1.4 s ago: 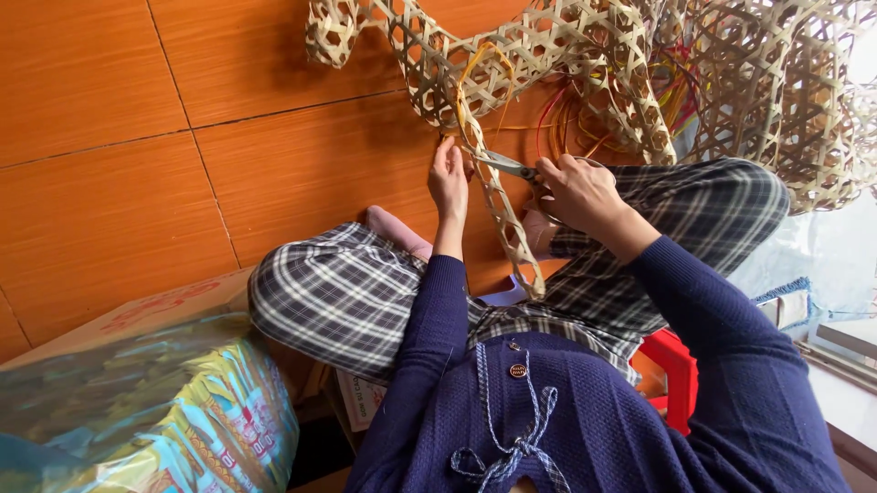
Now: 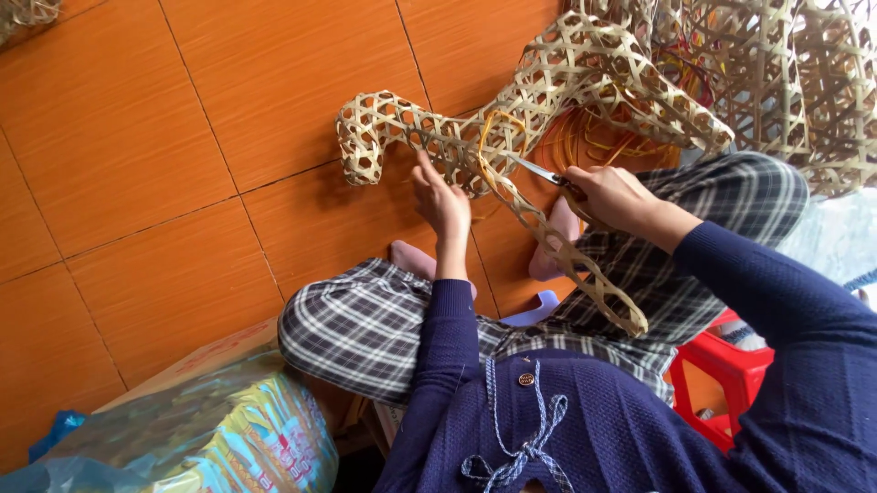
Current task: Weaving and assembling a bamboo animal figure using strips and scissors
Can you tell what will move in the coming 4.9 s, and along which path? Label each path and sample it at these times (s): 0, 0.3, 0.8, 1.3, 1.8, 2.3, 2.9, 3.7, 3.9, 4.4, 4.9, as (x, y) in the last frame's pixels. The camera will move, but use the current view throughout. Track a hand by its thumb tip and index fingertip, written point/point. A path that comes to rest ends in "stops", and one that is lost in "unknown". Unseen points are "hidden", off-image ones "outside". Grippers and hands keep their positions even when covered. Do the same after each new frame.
woven bamboo horse figure: (504, 126) (509, 126) (508, 111) (509, 117) (488, 116) (496, 116) outside outside outside (458, 11) (420, 9)
scissors with yellow-brown handles: (559, 181) (543, 178) (521, 176) (497, 220) (477, 256) stops
yellow tying strip: (499, 123) (494, 122) (507, 127) (471, 109) (514, 168) (536, 143) (506, 191) (491, 87) (503, 71) (498, 92) (470, 112)
left hand: (453, 187)/(424, 153) (480, 147)/(473, 151) (491, 146)/(488, 147) (464, 124)/(461, 125) (503, 155)/(506, 152) (447, 139)/(424, 142) (376, 28)/(376, 42) (430, 98)/(426, 98) (433, 94)/(425, 92) (435, 52)/(408, 37) (430, 50)/(436, 56)
right hand: (572, 201)/(570, 184) (548, 202)/(548, 182) (493, 184)/(511, 173) (544, 233)/(551, 236) (528, 166)/(533, 159) (561, 137)/(544, 124) (516, 155)/(505, 136) (450, 76)/(449, 48) (441, 73)/(433, 57) (442, 84)/(431, 72) (435, 95)/(425, 84)

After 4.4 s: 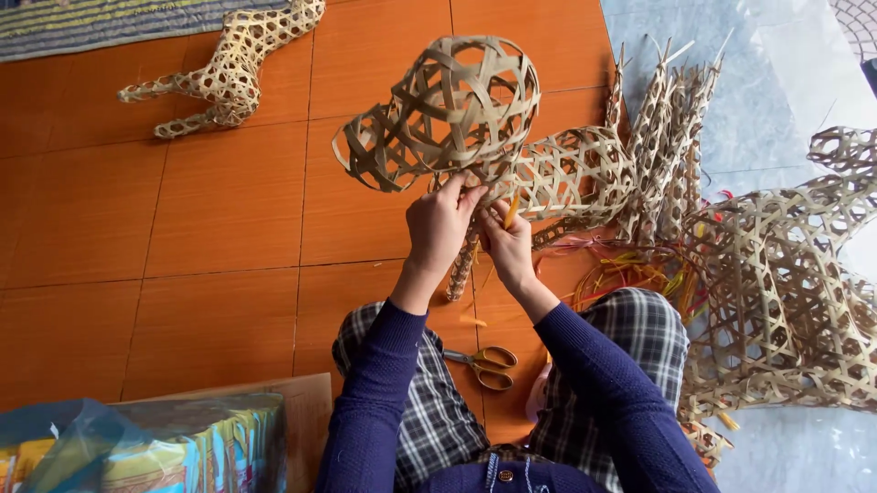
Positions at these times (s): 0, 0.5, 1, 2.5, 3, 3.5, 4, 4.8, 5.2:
woven bamboo horse figure: (500, 171) (477, 164) (466, 165) (473, 161) (471, 154) (468, 152) (464, 157) (472, 155) (473, 154)
yellow tying strip: (510, 214) (494, 216) (493, 213) (492, 277) (478, 164) hidden hidden (476, 158) (464, 154)
left hand: (479, 187)/(466, 177) (476, 184)/(480, 190) (456, 186)/(467, 196) (464, 193)/(473, 189) (468, 182)/(479, 195) (424, 182)/(436, 187) (429, 181)/(434, 200) (427, 184)/(432, 203) (443, 192)/(445, 197)
right hand: (482, 211)/(477, 202) (475, 214)/(470, 206) (468, 221)/(465, 188) (470, 188)/(466, 172) (468, 180)/(458, 178) (461, 175)/(453, 167) (462, 184)/(464, 167) (473, 171)/(473, 171) (466, 174)/(471, 178)

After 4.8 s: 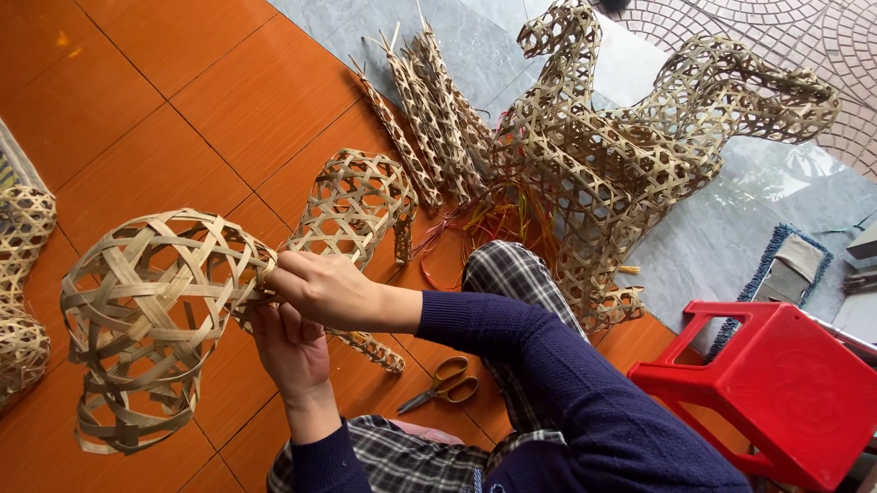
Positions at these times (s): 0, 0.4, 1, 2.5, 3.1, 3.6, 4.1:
woven bamboo horse figure: (271, 263) (271, 261) (272, 272) (261, 276) (235, 291) (227, 290) (224, 293)
yellow tying strip: (269, 271) (257, 274) (366, 338) (321, 360) (259, 302) (306, 347) (319, 354)
left hand: (258, 312)/(275, 325) (275, 310)/(282, 312) (249, 303)/(270, 295) (283, 326)/(294, 338) (271, 313)/(271, 314) (262, 322)/(253, 320) (249, 316)/(243, 320)
right hand: (275, 284)/(277, 282) (275, 288)/(282, 287) (272, 307)/(268, 294) (279, 303)/(273, 294) (256, 329)/(213, 333) (244, 325)/(237, 331) (234, 330)/(219, 327)

